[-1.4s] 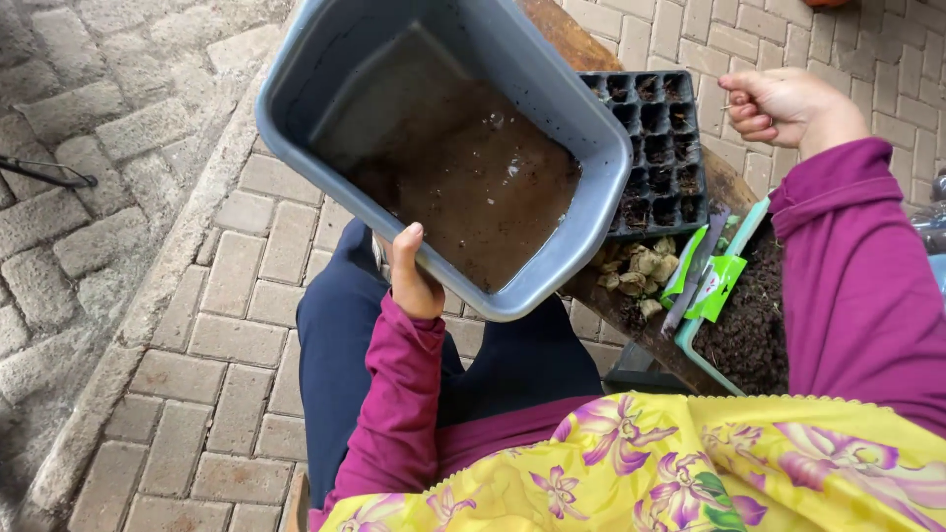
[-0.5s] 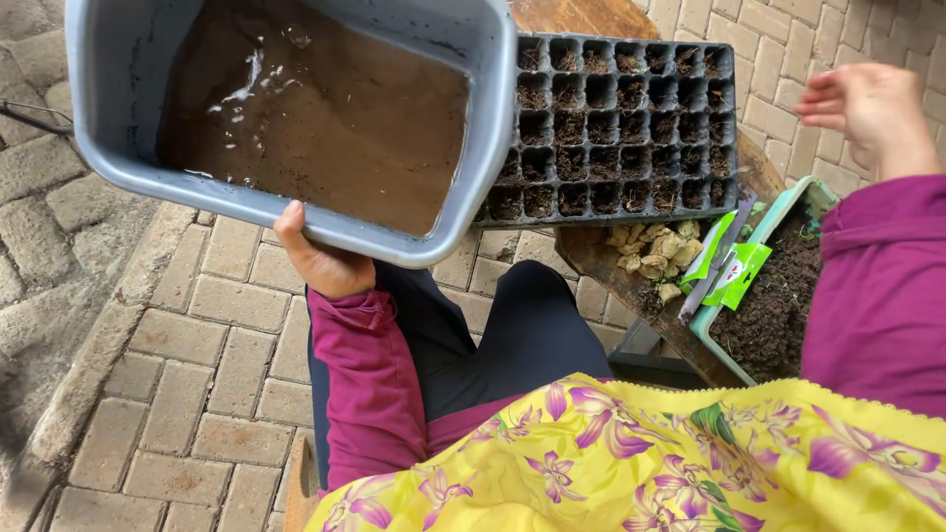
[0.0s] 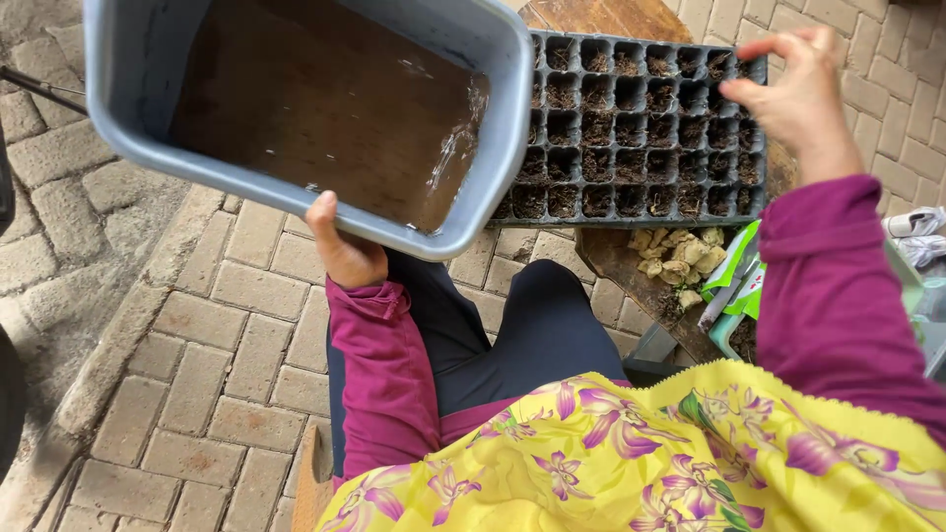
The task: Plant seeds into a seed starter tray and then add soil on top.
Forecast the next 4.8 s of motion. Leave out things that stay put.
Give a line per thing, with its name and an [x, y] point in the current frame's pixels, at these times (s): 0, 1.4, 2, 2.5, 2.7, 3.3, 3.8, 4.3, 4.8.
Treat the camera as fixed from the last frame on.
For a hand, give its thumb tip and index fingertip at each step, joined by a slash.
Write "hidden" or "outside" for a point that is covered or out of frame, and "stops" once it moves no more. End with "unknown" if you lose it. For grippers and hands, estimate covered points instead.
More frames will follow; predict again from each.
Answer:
gray plastic basin of muddy water: [313, 100] [404, 113] [339, 106] [370, 106] [384, 108] [382, 116] [318, 111] [307, 106] [335, 119]
left hand: [324, 199]/[329, 189] [371, 198]/[390, 178] [324, 196]/[340, 173] [358, 202]/[367, 202] [369, 201]/[365, 193] [368, 199]/[359, 183] [314, 206]/[331, 188] [305, 203]/[320, 188] [336, 205]/[323, 196]
right hand: [729, 92]/[746, 64] [745, 11]/[729, 39] [676, 87]/[669, 63] [463, 152]/[462, 135] [435, 173]/[463, 175] [651, 59]/[678, 88] outside/[630, 26] [612, 31]/[590, 54] [438, 124]/[436, 113]

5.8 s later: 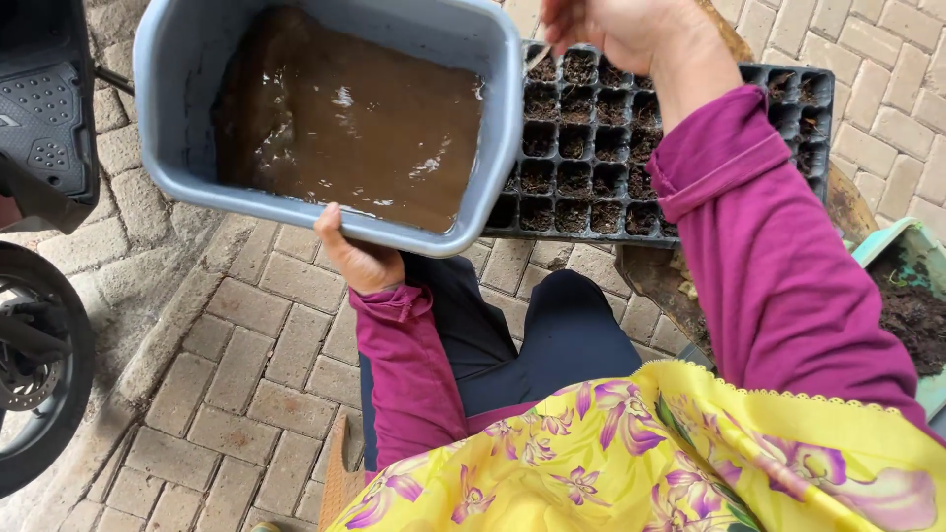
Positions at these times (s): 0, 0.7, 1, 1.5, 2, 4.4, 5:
gray plastic basin of muddy water: [331, 111] [289, 115] [317, 109] [354, 96] [351, 99] outside [568, 485]
left hand: [327, 212]/[335, 200] [304, 217]/[314, 204] [327, 220]/[337, 203] [348, 205]/[358, 197] [341, 211]/[353, 202] outside/[672, 499] [615, 456]/[632, 417]
right hand: outside/[551, 9] [631, 109]/[622, 96] [396, 160]/[397, 154] outside/[500, 29] [682, 13]/[660, 55] unknown

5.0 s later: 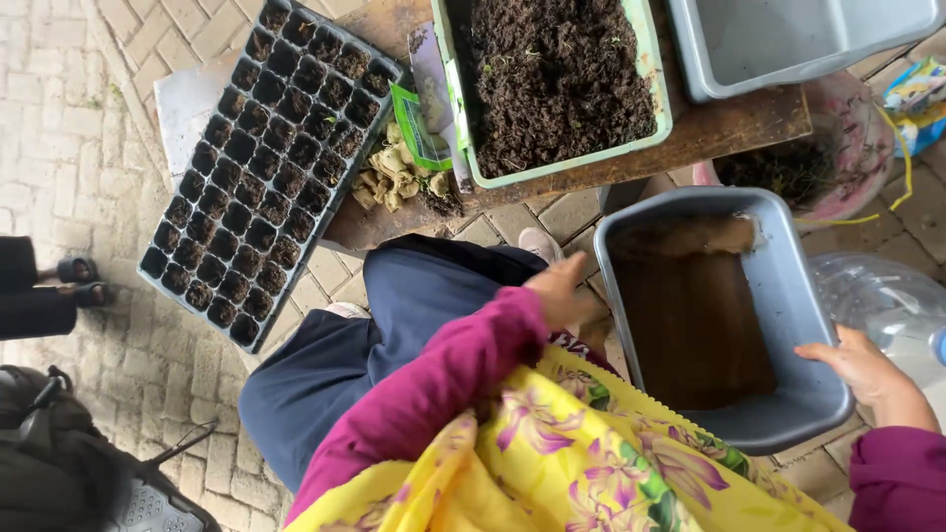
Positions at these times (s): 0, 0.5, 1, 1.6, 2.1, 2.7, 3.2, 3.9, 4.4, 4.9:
gray plastic basin of muddy water: [717, 318] [699, 275] [673, 279] [665, 281] [669, 280] [660, 293] [640, 287] stops
black seed starter tray: [272, 171] [272, 171] [272, 171] [272, 171] [272, 171] [272, 171] [272, 171] [296, 199] [302, 209] [302, 201]
lavender knife: [439, 103] [439, 103] [439, 103] [439, 103] [439, 103] [439, 103] [439, 103] [425, 85] [490, 83] [804, 77]
left hand: [590, 301]/[576, 254] [294, 299]/[261, 265] [239, 328]/[191, 308] [164, 386]/[99, 377] [161, 405]/[91, 412] [157, 412]/[83, 423] [200, 339]/[214, 347] [266, 356]/[247, 374] [261, 367]/[257, 364] [273, 359]/[262, 356]
right hand: [799, 349]/[795, 334] [748, 331]/[753, 322] [724, 324]/[726, 315] [714, 324]/[718, 314] [725, 315]/[729, 306] [719, 313]/[733, 297] [456, 232]/[443, 205] [425, 155]/[430, 142] [513, 147]/[518, 126] [891, 88]/[884, 47]

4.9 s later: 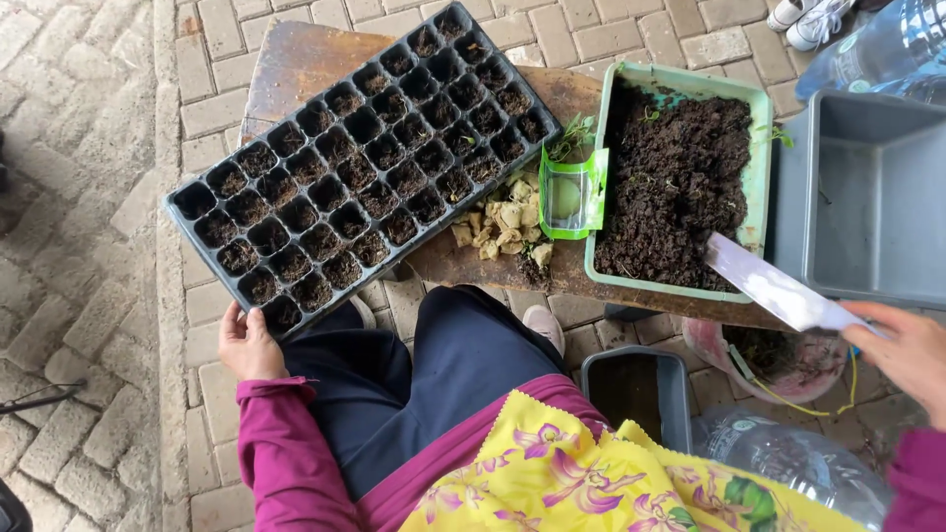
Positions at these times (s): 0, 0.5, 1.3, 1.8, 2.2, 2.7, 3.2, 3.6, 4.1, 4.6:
black seed starter tray: [362, 171] [351, 163] [353, 173] [363, 178] [381, 189] [393, 187] [403, 184] [406, 184] stops
lavender knife: [783, 293] [711, 262] [727, 250] [743, 241] [713, 204] [567, 122] [545, 94] [571, 90] [578, 57] [592, 73]
left hand: [254, 311]/[239, 302] [243, 308]/[229, 299] [252, 305]/[228, 294] [258, 306]/[248, 292] [266, 310]/[250, 295] [278, 314]/[256, 299] [283, 312]/[263, 298] stops
right hand: [848, 328]/[845, 303] [732, 283]/[740, 272] [748, 280]/[756, 271] [759, 274]/[765, 264] [712, 236]/[720, 221] [558, 159]/[571, 143] [531, 123]/[541, 106] [560, 119]/[570, 102] [575, 101]/[570, 75] [590, 123]/[579, 106]

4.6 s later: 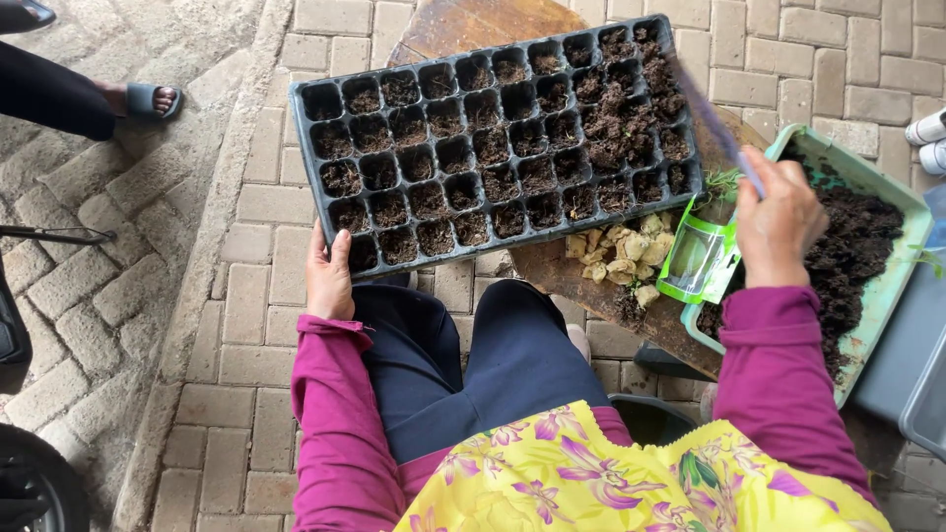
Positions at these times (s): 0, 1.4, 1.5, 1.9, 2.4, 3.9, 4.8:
lavender knife: [715, 124] [667, 120] [651, 131] [662, 109] [652, 126] [699, 164] [686, 196]
right hand: [743, 189]/[743, 168] [698, 182]/[706, 159] [688, 190]/[695, 166] [699, 167]/[704, 142] [677, 191]/[686, 165] [723, 235]/[734, 212] [690, 257]/[711, 227]

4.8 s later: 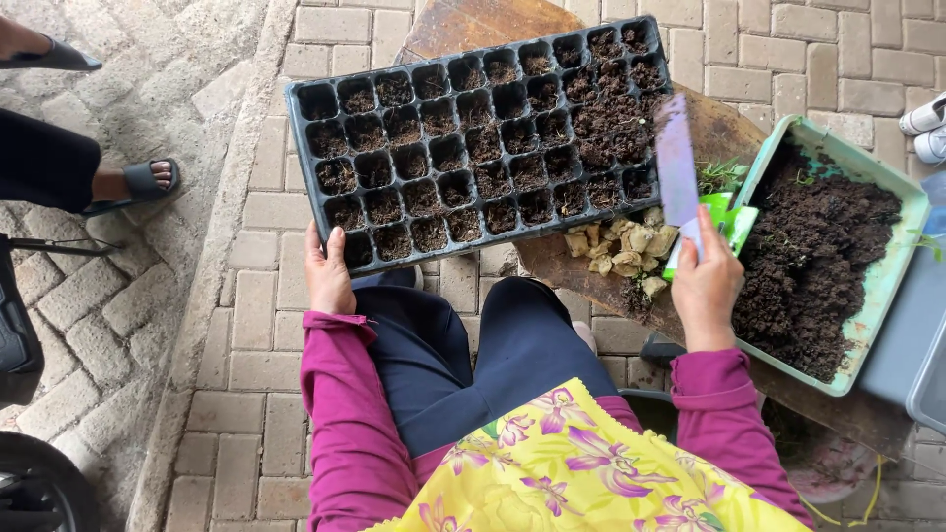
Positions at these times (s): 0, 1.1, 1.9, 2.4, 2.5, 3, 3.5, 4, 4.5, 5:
lavender knife: [678, 177] [610, 186] [618, 186] [625, 166] [611, 165] [623, 131] [650, 89] [602, 114] [629, 114] [609, 140]
right hand: [685, 237]/[705, 206] [638, 253]/[638, 219] [645, 255]/[648, 221] [648, 238]/[651, 201] [644, 234]/[647, 197] [652, 202]/[659, 165] [662, 163]/[670, 125] [631, 185]/[635, 147] [640, 188]/[647, 151] [635, 215]/[641, 178]

